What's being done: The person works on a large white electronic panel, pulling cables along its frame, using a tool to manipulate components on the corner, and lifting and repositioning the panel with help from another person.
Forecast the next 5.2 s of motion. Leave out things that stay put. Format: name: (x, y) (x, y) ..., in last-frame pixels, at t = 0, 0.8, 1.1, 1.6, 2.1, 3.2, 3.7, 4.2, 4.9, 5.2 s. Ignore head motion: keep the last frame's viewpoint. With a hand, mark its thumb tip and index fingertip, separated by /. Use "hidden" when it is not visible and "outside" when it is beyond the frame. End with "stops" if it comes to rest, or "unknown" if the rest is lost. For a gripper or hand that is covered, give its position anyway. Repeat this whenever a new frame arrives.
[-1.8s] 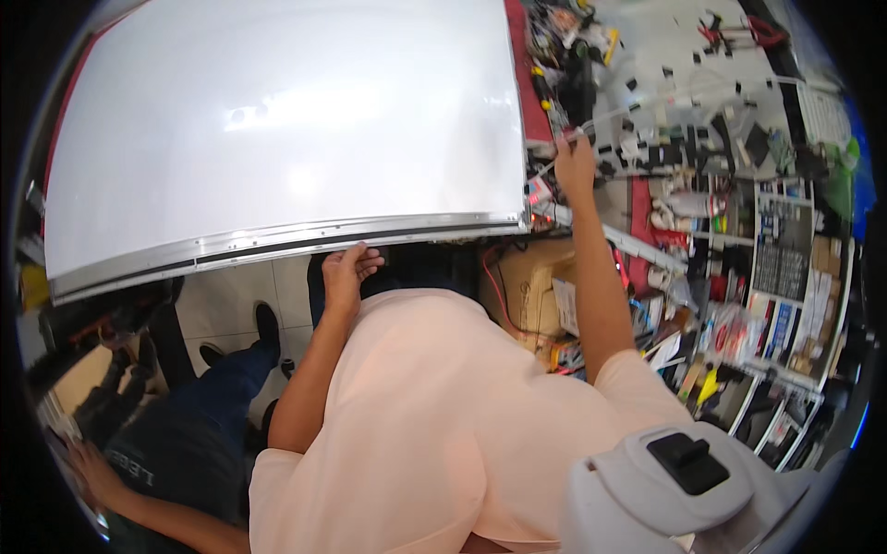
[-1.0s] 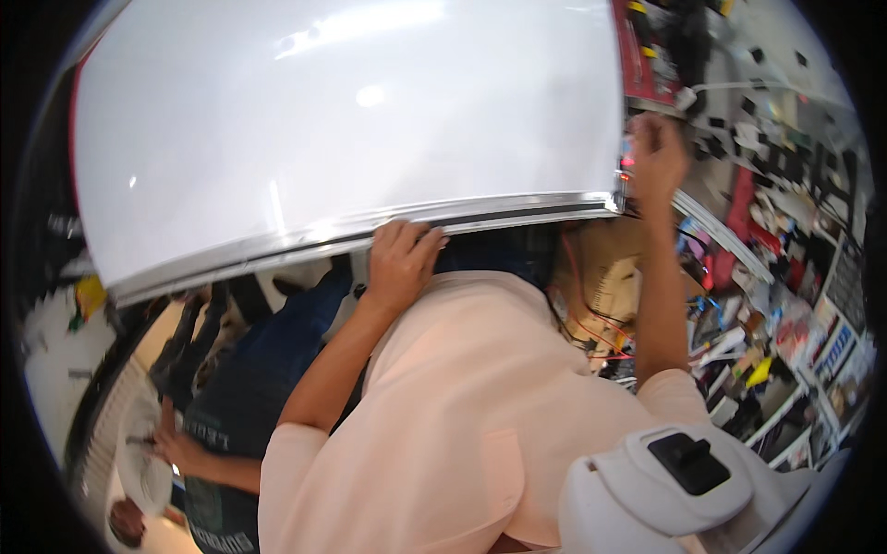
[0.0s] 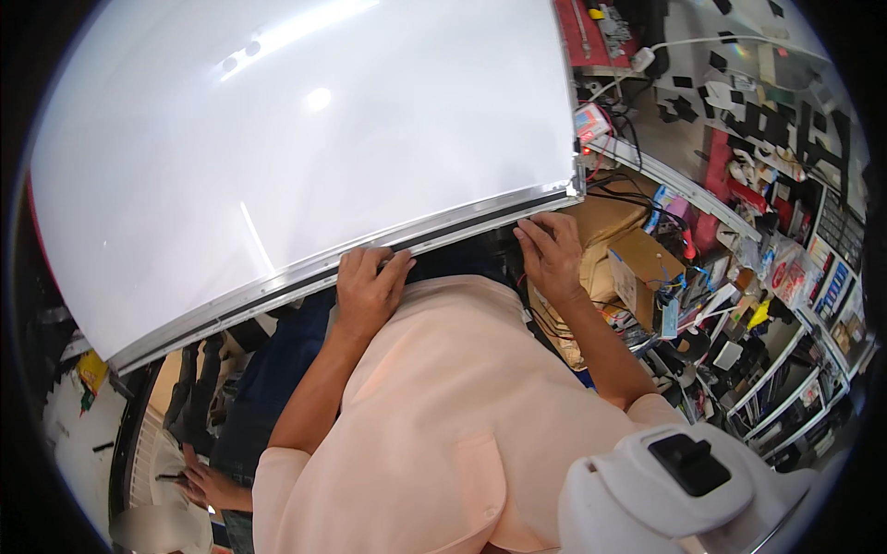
left hand: (409, 262)/(406, 253) (413, 261)/(410, 255) (405, 261)/(409, 254) (404, 265)/(392, 251) (366, 275)/(356, 270) (324, 277)/(335, 276) (304, 284)/(312, 282) (285, 290)/(297, 287) (277, 301)/(281, 295) (278, 298)/(281, 295)
right hand: (523, 233)/(525, 221) (464, 253)/(445, 241) (463, 250)/(446, 239) (454, 250)/(437, 239) (420, 261)/(400, 255) (358, 268)/(352, 265) (343, 286)/(329, 283) (324, 289)/(312, 287) (303, 301)/(288, 296) (301, 303)/(293, 298)

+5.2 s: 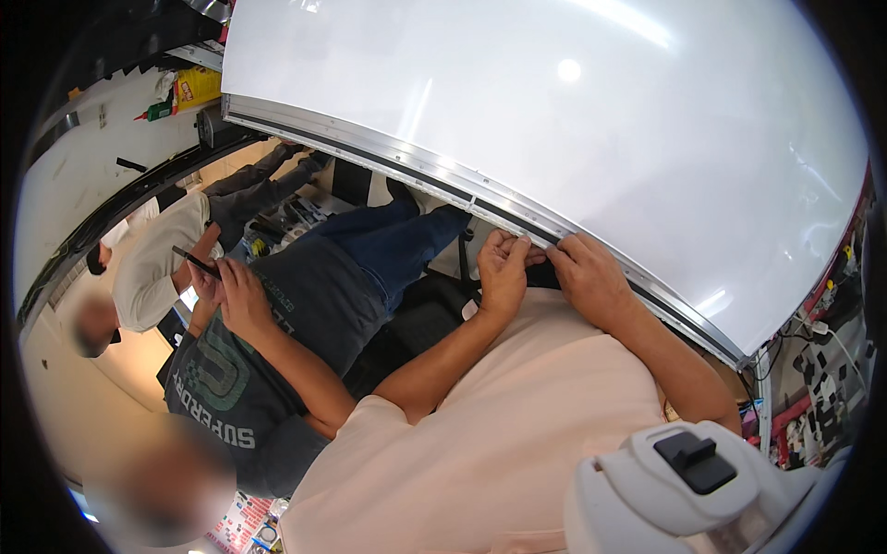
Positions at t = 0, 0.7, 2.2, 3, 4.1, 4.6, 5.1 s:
left hand: (524, 235)/(525, 234) (510, 234)/(514, 229) (492, 210)/(497, 211) (465, 197)/(475, 205) (532, 227)/(540, 237) (569, 245)/(577, 256) (603, 262)/(608, 268)
right hand: (560, 269)/(555, 257) (550, 259)/(541, 246) (552, 260)/(547, 242) (522, 243)/(517, 230) (587, 282)/(585, 263) (616, 298)/(617, 281) (642, 313)/(649, 301)

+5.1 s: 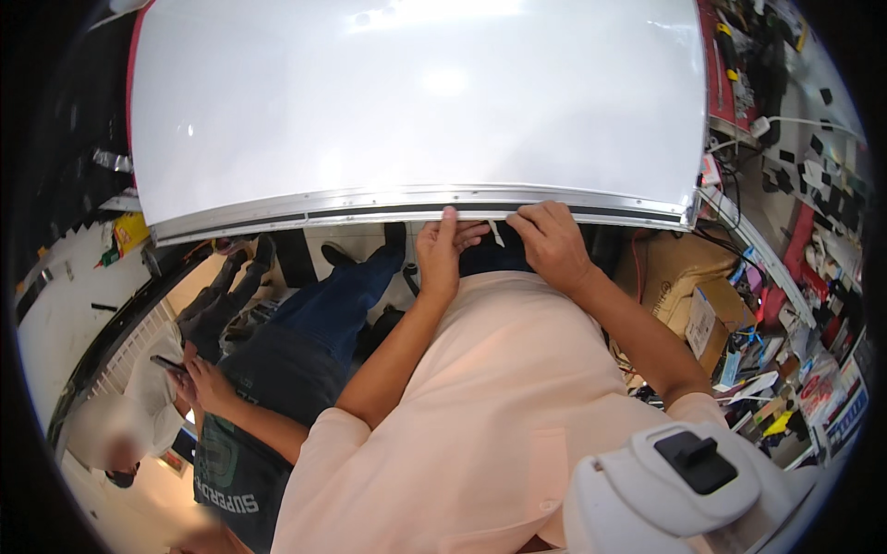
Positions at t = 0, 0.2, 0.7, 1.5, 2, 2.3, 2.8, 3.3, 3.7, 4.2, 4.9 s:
left hand: (453, 208)/(475, 213) (491, 211)/(512, 221) (529, 210)/(545, 226) (626, 236)/(633, 223) (667, 218)/(671, 215) (678, 217)/(682, 217) (668, 215)/(665, 214) (670, 211)/(667, 208) (671, 216)/(669, 209) (668, 205)/(663, 201) (664, 206)/(665, 206)
right hand: (525, 231)/(518, 215) (567, 227)/(568, 209) (596, 235)/(596, 217) (668, 238)/(675, 227) (684, 242)/(686, 236) (678, 230)/(672, 229) (673, 226)/(669, 224) (673, 227)/(673, 222) (671, 237)/(675, 226) (668, 227)/(670, 217) (679, 232)/(678, 220)

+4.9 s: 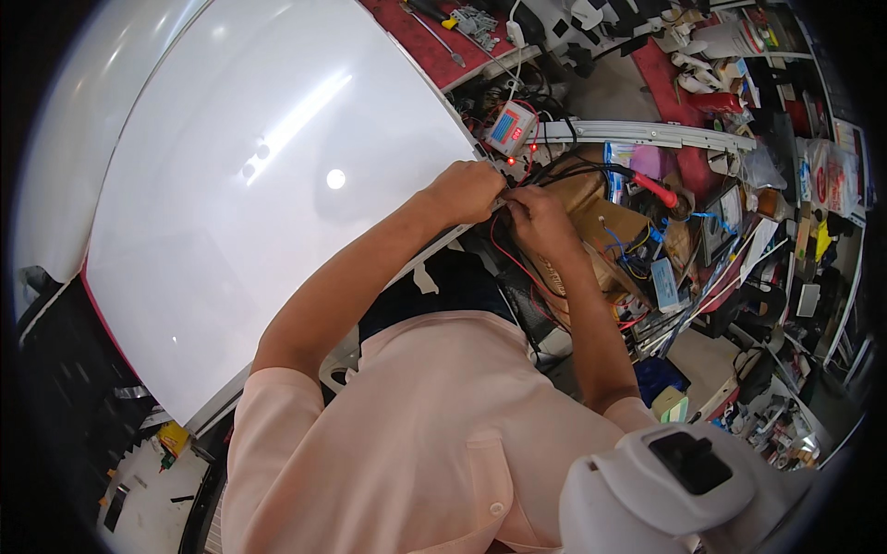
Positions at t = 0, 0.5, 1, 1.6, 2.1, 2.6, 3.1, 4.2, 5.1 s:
left hand: (487, 195)/(492, 192) (491, 197)/(492, 194) (495, 193)/(492, 189) (498, 219)/(498, 197) (484, 215)/(487, 198) (489, 188)/(496, 187) stops

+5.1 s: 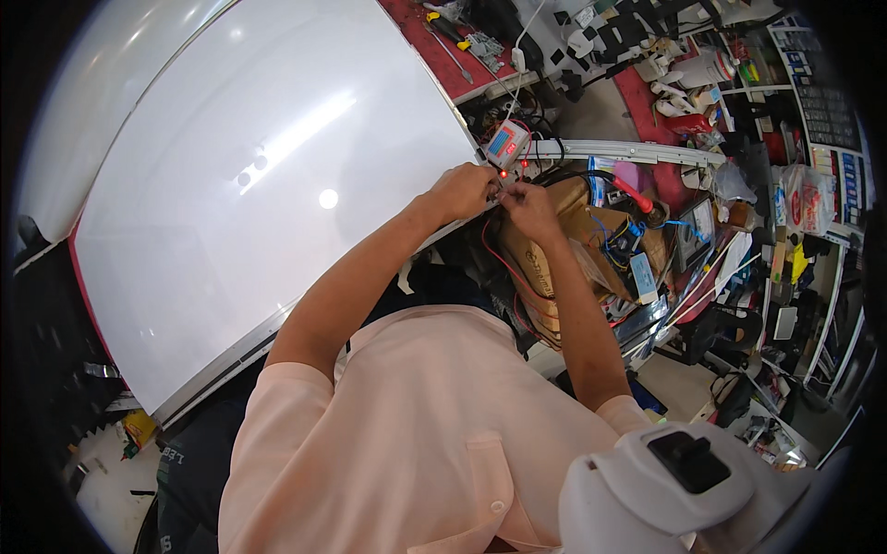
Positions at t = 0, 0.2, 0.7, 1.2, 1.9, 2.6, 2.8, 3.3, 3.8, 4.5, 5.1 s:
left hand: (489, 191)/(490, 187) (487, 195)/(490, 189) (488, 195)/(488, 193) (488, 190)/(491, 187) (486, 190)/(492, 187) (487, 191)/(492, 189) (485, 192)/(492, 189) (487, 190)/(491, 187) (488, 189)/(488, 186) (494, 192)/(494, 190) (511, 229)/(510, 229)

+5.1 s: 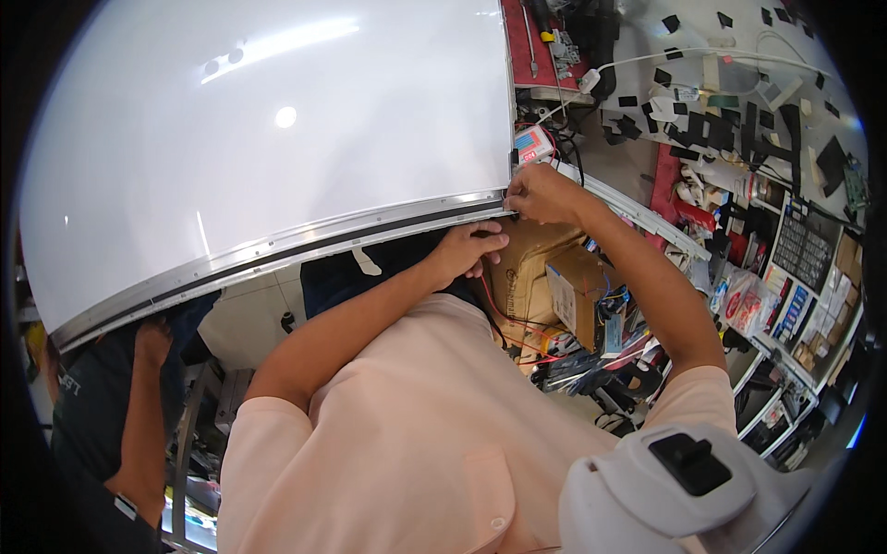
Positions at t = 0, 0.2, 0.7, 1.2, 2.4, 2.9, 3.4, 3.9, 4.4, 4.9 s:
left hand: (506, 240)/(498, 236) (499, 217)/(501, 222) (491, 205)/(497, 212) (494, 208)/(497, 215) (496, 208)/(502, 215) (496, 209)/(500, 216) (523, 249)/(512, 268) (497, 226)/(493, 210) (496, 218)/(496, 206) (492, 215)/(493, 206)

